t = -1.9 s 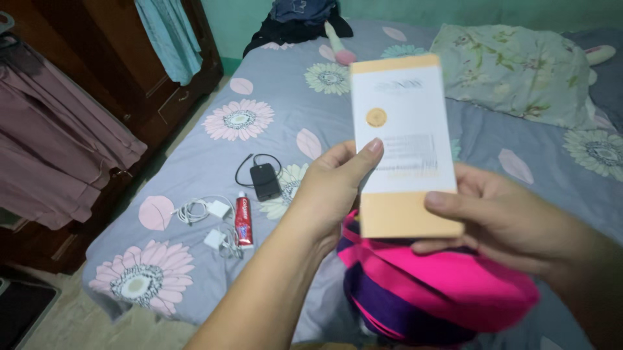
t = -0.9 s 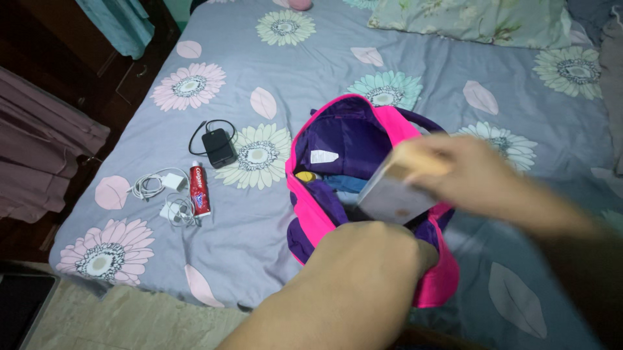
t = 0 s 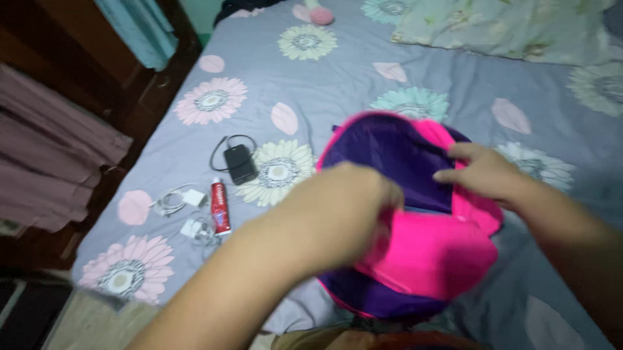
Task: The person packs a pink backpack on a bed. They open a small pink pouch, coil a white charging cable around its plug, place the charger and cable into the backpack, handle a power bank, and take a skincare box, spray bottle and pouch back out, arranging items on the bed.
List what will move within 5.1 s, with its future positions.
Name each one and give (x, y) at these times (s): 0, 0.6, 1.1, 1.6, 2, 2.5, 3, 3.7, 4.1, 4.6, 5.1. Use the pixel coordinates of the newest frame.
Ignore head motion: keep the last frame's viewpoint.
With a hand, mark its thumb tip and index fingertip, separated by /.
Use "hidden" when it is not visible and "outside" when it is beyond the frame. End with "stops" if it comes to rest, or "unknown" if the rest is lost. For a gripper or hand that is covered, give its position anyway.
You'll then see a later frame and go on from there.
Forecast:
pink and purple backpack: (409, 224) (438, 345) (425, 262) (437, 291) (384, 294) (424, 270) (440, 277) (424, 253) (428, 224) (434, 228) (437, 241)
white charger with rounded plug and cable: (199, 230) (199, 230) (199, 230) (199, 230) (199, 230) (199, 230) (199, 230) (199, 230) (199, 230) (208, 258) (217, 284)
left hand: (371, 240)/(386, 224) (409, 198)/(415, 192) (410, 193)/(417, 181) (398, 240)/(392, 209) (527, 231)/(512, 218) (315, 122)/(304, 129) (345, 126)/(335, 139) (350, 243)/(333, 255) (355, 248)/(370, 240) (220, 236)/(197, 211) (230, 282)/(214, 265)
right hand: (428, 174)/(443, 146) (543, 307)/(530, 300) (509, 297)/(505, 300) (582, 235)/(584, 266) (550, 272)/(539, 229) (533, 228)/(548, 218) (409, 160)/(421, 144) (414, 140)/(425, 114) (379, 296)/(371, 278) (403, 306)/(414, 277) (406, 324)/(420, 310)

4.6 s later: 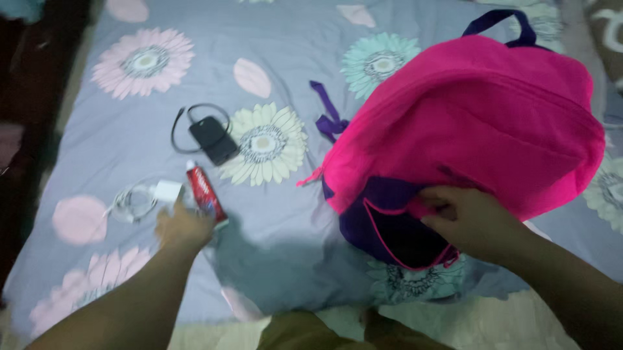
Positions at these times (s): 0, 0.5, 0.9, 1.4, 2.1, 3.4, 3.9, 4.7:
pink and purple backpack: (462, 146) (458, 157) (467, 168) outside stops
white charger with rounded plug and cable: (208, 245) (216, 257) (274, 228) (551, 239) outside outside hidden outside
left hand: (213, 208)/(176, 188) (231, 252)/(205, 241) (263, 203)/(271, 213) (414, 182)/(386, 214) (515, 144)/(505, 129) (525, 69)/(427, 55) (16, 171)/(228, 197) (541, 135)/(597, 152)
right hand: (422, 222)/(422, 198) (427, 235)/(430, 222) (401, 238)/(397, 225) (433, 167)/(416, 172) (511, 123)/(470, 113) (494, 94)/(483, 73) (574, 38)/(546, 57) (620, 6)/(577, 20)

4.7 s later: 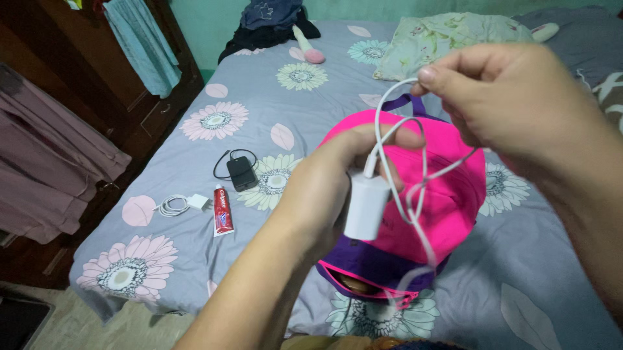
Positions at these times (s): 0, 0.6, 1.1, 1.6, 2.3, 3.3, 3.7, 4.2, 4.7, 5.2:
white charger with rounded plug and cable: (375, 199) (308, 160) (359, 223) (282, 144) (356, 205) (340, 167) (330, 179) (340, 179) (338, 176) (359, 183)
left hand: (367, 138)/(408, 154) (297, 100)/(321, 80) (394, 164)/(417, 208) (267, 110)/(275, 111) (367, 175)/(386, 178) (325, 104)/(367, 90) (341, 139)/(351, 134) (337, 100)/(358, 117) (315, 134)/(333, 142) (340, 117)/(359, 148)
right hand: (421, 73)/(416, 83) (406, 184)/(408, 205) (409, 168)/(398, 164) (421, 159)/(399, 166) (402, 166)/(400, 182) (414, 149)/(399, 161) (387, 223)/(380, 231) (397, 182)/(394, 190) (402, 184)/(384, 173) (410, 154)/(399, 157)

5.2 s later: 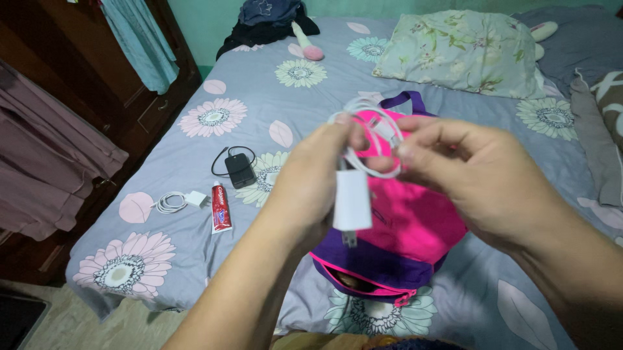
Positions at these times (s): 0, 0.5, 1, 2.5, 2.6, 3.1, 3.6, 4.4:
pink and purple backpack: (394, 199) (394, 199) (394, 199) (394, 199) (394, 199) (384, 191) (389, 180) (394, 170)
white charger with rounded plug and cable: (358, 180) (371, 177) (366, 213) (339, 292) (347, 291) (387, 246) (365, 255) hidden
left hand: (339, 113)/(359, 145) (363, 129)/(392, 142) (369, 187)/(366, 203) (319, 270)/(317, 270) (330, 268)/(330, 267) (338, 256)/(344, 215) (314, 271)/(330, 258) (345, 265)/(351, 266)
right hand: (409, 152)/(399, 155) (395, 159)/(404, 148) (396, 163)/(384, 160) (326, 292)/(324, 295) (341, 289)/(338, 293) (389, 261)/(394, 249) (365, 263)/(370, 251) (336, 257)/(329, 258)

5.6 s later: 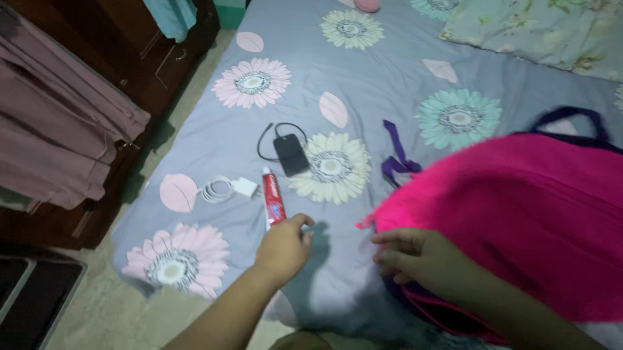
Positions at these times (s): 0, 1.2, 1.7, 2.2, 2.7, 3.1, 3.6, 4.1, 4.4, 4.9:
white charger with rectangular plug and cable: (232, 188) (320, 191) (461, 184) (569, 320) outside outside outside (364, 156) (444, 268) outside
left hand: (310, 235)/(309, 225) (328, 185)/(324, 182) (477, 174)/(468, 155) (553, 275)/(550, 284) outside outside outside (412, 129)/(397, 130) (437, 198)/(445, 204) outside
right hand: (385, 255)/(376, 246) (325, 242)/(323, 234) (517, 230)/(500, 241) outside/(581, 310) outside outside/(598, 302) (618, 314)/(572, 337) outside outside outside

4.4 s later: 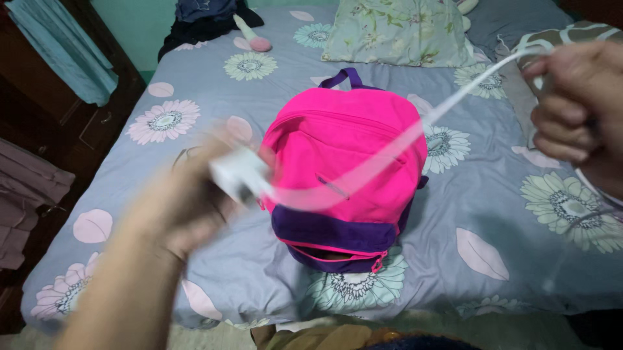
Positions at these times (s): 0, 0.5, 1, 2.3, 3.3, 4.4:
white charger with rectangular plug and cable: (248, 177) (394, 289) (252, 165) (354, 220) (282, 122) (348, 198)
left hand: (227, 126)/(254, 139) (407, 218)/(435, 264) (238, 103)/(257, 105) (337, 141)/(378, 171) (297, 100)/(312, 101) (339, 124)/(371, 136)
right hand: (560, 54)/(532, 74) (515, 65)/(494, 80) (398, 218)/(411, 227) (398, 165)/(378, 170) (364, 216)/(367, 229) (378, 170)/(356, 169)

